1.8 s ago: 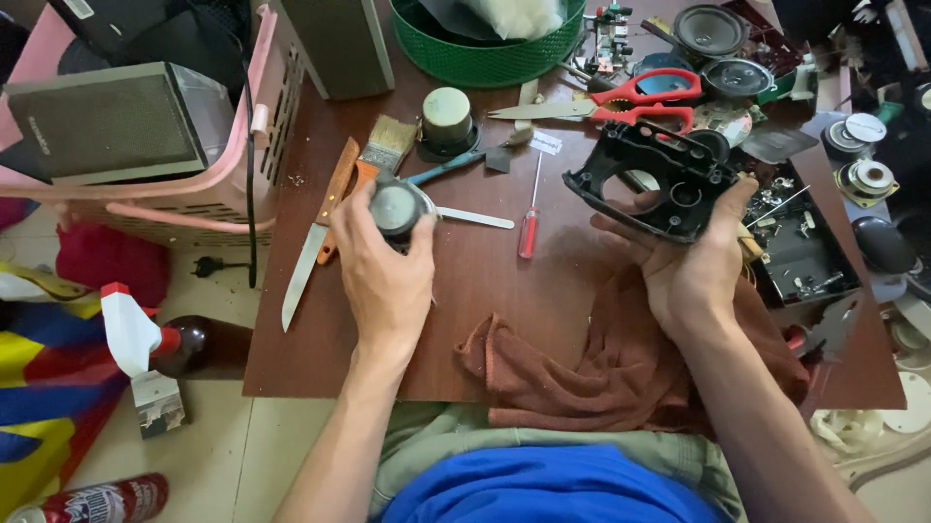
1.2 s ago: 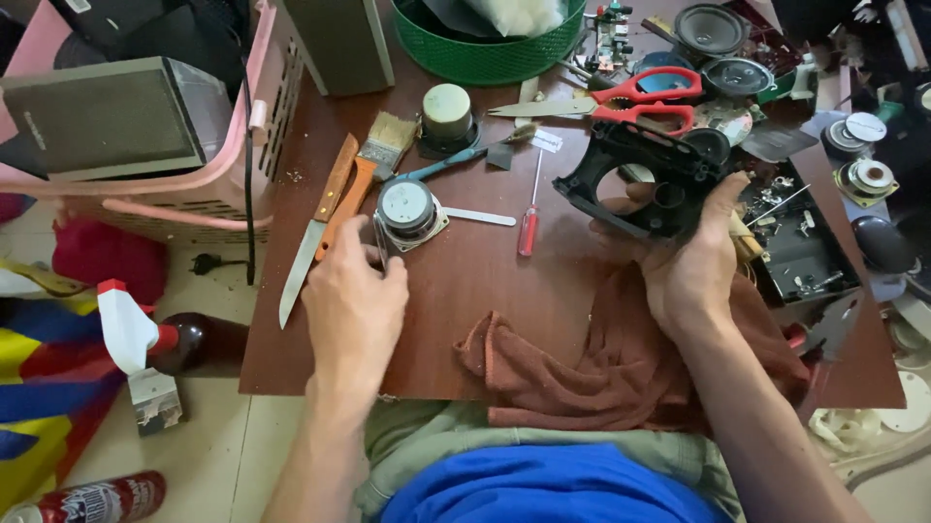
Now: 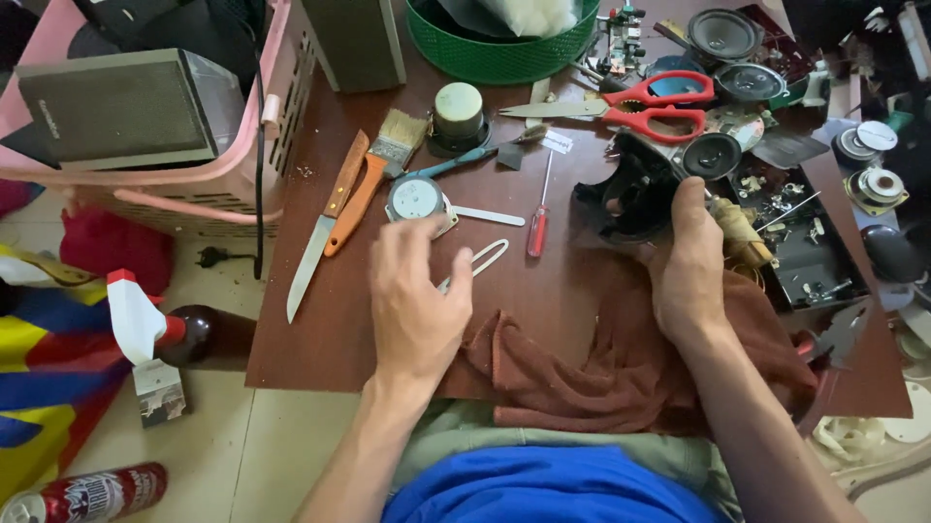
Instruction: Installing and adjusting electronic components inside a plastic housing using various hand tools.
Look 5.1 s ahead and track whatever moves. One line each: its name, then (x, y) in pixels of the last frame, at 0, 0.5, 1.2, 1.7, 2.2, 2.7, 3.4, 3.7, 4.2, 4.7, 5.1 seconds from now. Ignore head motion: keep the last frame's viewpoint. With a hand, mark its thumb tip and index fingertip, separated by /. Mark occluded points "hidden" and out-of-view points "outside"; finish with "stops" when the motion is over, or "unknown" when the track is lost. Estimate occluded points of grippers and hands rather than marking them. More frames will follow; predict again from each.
black plastic housing: (633, 189) (629, 192) (627, 186) (601, 207) (598, 215) (591, 221) (591, 212) stops
small square-framed speaker with silver magnet: (419, 203) (410, 201) (380, 203) (363, 216) stops
metal tweezers: (487, 215) (487, 215) (487, 215) (487, 215) (508, 231) (528, 247) (590, 293) (594, 286) (574, 288) (572, 271) (579, 258)
left hand: (465, 253)/(452, 220) (449, 206)/(395, 180) (408, 207)/(356, 168) (448, 206)/(456, 179) (452, 207)/(461, 189) (562, 244)/(547, 239) (572, 263)/(585, 258) (575, 264)/(585, 255) (580, 266)/(578, 263) (577, 249)/(573, 247) (585, 234)/(577, 233)
right hand: (705, 173)/(635, 182) (697, 174)/(630, 182) (694, 174)/(635, 174) (564, 250)/(614, 226) (558, 243)/(610, 200) (577, 255)/(609, 176) (609, 237)/(612, 170) (606, 236)/(609, 170) stops

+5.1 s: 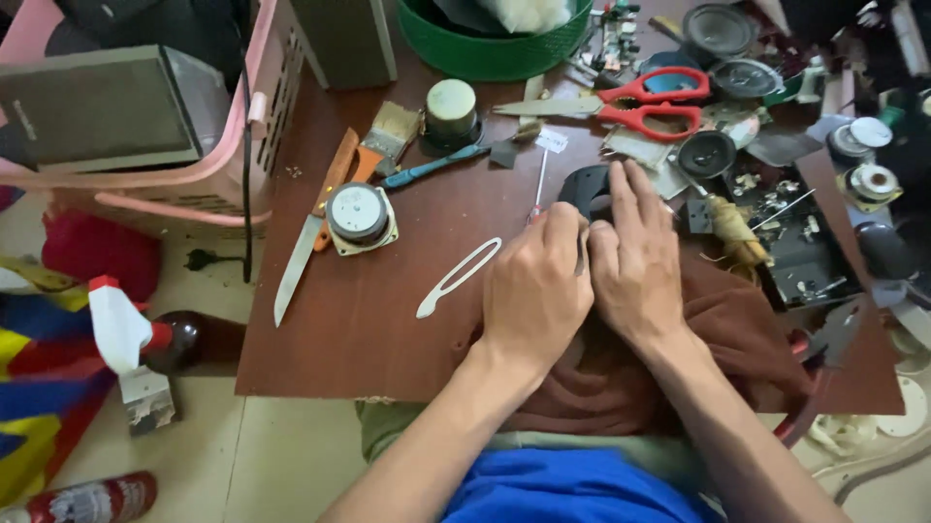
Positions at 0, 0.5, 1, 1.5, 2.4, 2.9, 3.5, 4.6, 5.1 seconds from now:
black plastic housing: (592, 206) (594, 207) (602, 210) (582, 204) (604, 211) (604, 210) (609, 196) (671, 180) (674, 178)
metal tweezers: (582, 254) (590, 286) (531, 234) (520, 234) (513, 228) (531, 244) (423, 185) (432, 174) (432, 174)
razor blade: (551, 139) (551, 139) (551, 139) (551, 139) (551, 139) (551, 139) (551, 139) (551, 139) (568, 191)
left hand: (585, 229)/(577, 228) (590, 256)/(585, 260) (552, 221)/(559, 211) (554, 217)/(564, 210) (570, 210)/(565, 208) (589, 229)/(584, 226) (474, 171)/(470, 191) (567, 203)/(528, 160) (581, 245)/(580, 211)
right hand: (599, 227)/(609, 162) (605, 223)/(614, 159) (588, 217)/(648, 159) (558, 278)/(606, 183) (594, 234)/(625, 189) (591, 237)/(625, 190) (585, 221)/(641, 166) (657, 203)/(720, 163) (662, 199)/(721, 159)

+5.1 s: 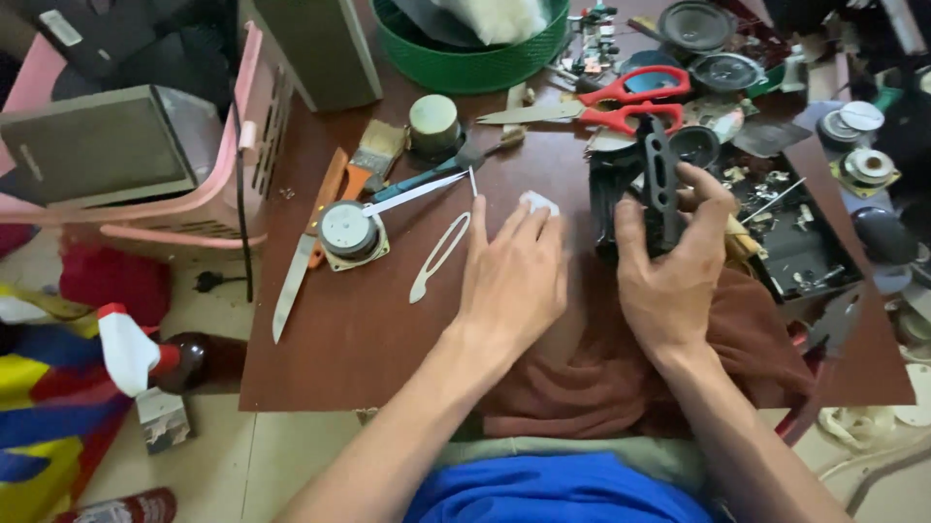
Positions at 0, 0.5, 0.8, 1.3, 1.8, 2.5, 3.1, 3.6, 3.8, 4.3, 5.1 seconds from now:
black plastic housing: (637, 186) (633, 188) (607, 199) (598, 199) (600, 199) (607, 203) stops
red-handled screwdriver: (474, 185) (474, 185) (474, 185) (474, 185) (474, 185) (445, 246) (445, 255) (436, 269) (446, 271) (403, 215) (416, 223)
razor blade: (540, 203) (534, 228) (537, 228) (534, 248) (532, 235) (512, 253) (504, 253) stops
left hand: (558, 255)/(555, 221) (541, 249)/(513, 213) (537, 244)/(518, 224) (532, 247)/(503, 211) (523, 233)/(503, 221) (454, 272)/(443, 260) (430, 269)/(441, 258) (429, 276)/(438, 268) (444, 278)/(454, 269) (423, 254)/(424, 243) (454, 278)/(437, 268)
right hand: (628, 207)/(681, 165) (618, 202)/(675, 166) (589, 213)/(644, 165) (575, 221)/(627, 167) (575, 225)/(628, 171) (548, 263)/(539, 235) (506, 283)/(505, 257) (510, 279)/(508, 256) (509, 280)/(507, 257) (505, 283)/(507, 256) (502, 286)/(505, 262)

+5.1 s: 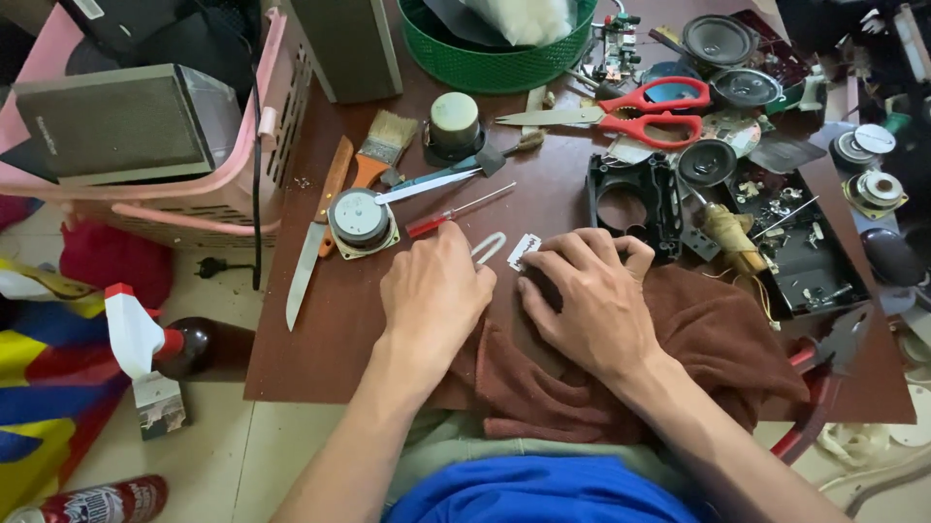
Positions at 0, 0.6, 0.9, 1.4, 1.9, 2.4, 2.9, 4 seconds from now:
flat slotted metal pry tool: (487, 248) (457, 222) (449, 233) (460, 243) (454, 253) (462, 249) (451, 246) (507, 201)
razor blade: (524, 251) (524, 251) (523, 252) (524, 251) (527, 253) (522, 252) hidden (519, 221)
left hand: (473, 273)/(455, 263) (473, 240)/(462, 252) (465, 243)/(399, 204) (475, 242)/(453, 227) (467, 254)/(451, 245) (475, 248)/(458, 238) (465, 246)/(445, 227) (520, 243)/(524, 241)
right hand: (522, 282)/(526, 259) (523, 281)/(526, 258) (523, 281)/(526, 258) (524, 279)/(527, 259) (528, 279)/(527, 263) (526, 277)/(524, 249) (540, 255)/(534, 252) (598, 229)/(683, 210)

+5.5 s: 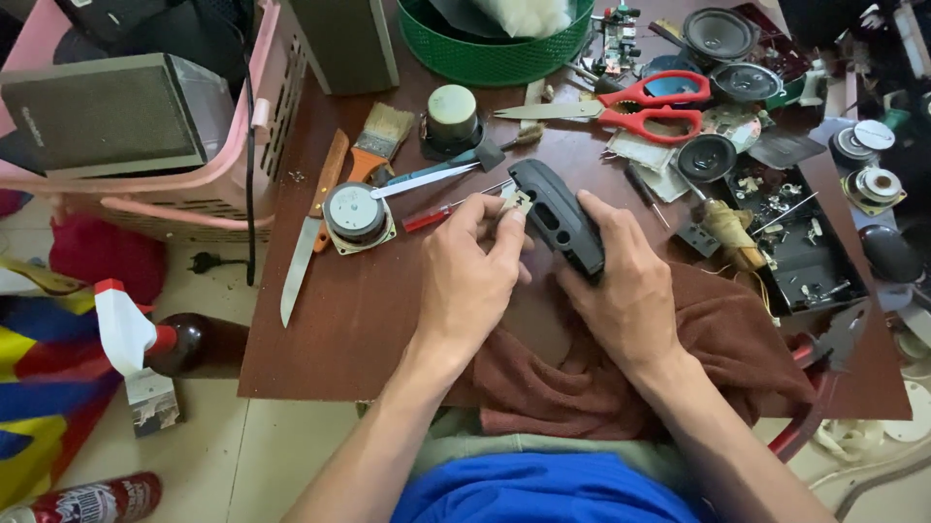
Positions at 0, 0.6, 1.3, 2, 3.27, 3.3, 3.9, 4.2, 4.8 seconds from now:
black plastic housing: (557, 216) (556, 217) (558, 215) (561, 210) (558, 214) (560, 213) (568, 192) (564, 198) (571, 193)
razor blade: (518, 203) (531, 212) (534, 213) (550, 222) (533, 205) (543, 209) (528, 200) (533, 204) (532, 207)
left hand: (519, 216)/(528, 229) (532, 224)/(531, 236) (537, 226)/(534, 243) (553, 235)/(549, 251) (546, 226)/(545, 235) (546, 226)/(545, 236) (531, 216)/(541, 221) (530, 215)/(535, 227) (535, 217)/(541, 232)
right hand: (564, 268)/(583, 196) (561, 269)/(579, 195) (560, 263)/(581, 193) (561, 257)/(585, 191) (558, 255)/(586, 191) (558, 256)/(586, 191) (558, 241)/(597, 173) (557, 255)/(600, 169) (566, 255)/(590, 214)

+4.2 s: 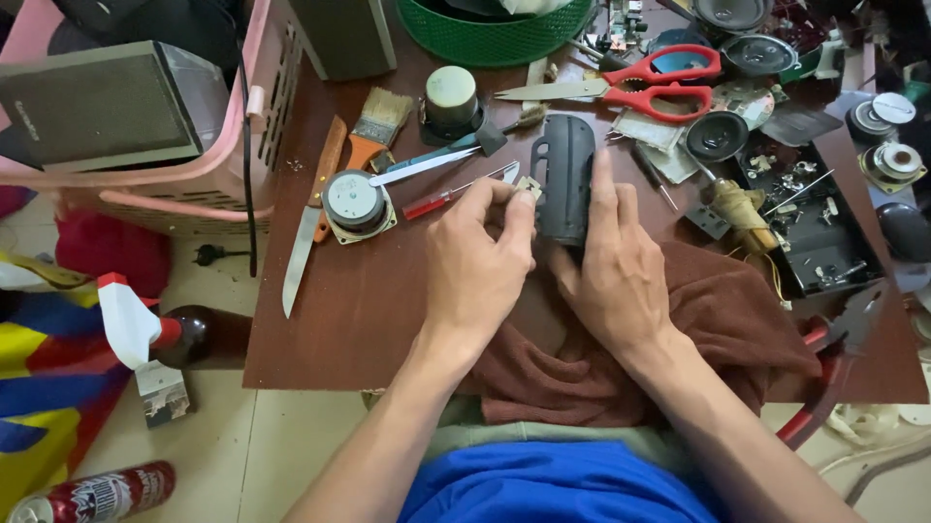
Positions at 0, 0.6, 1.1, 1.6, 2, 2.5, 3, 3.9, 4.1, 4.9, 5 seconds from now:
razor blade: (529, 189) (529, 192) (535, 189) (530, 186) (523, 184) (525, 186) (525, 185) (521, 190) (500, 209) (510, 211) (514, 214)
right hand: (558, 241)/(600, 150) (568, 241)/(591, 197) (567, 236)/(590, 193) (562, 236)/(590, 194) (565, 241)/(587, 199) (562, 242)/(588, 196) (562, 242)/(591, 194) (590, 245)/(573, 199) (597, 242)/(580, 196) (602, 242)/(576, 195) (606, 244)/(578, 196)

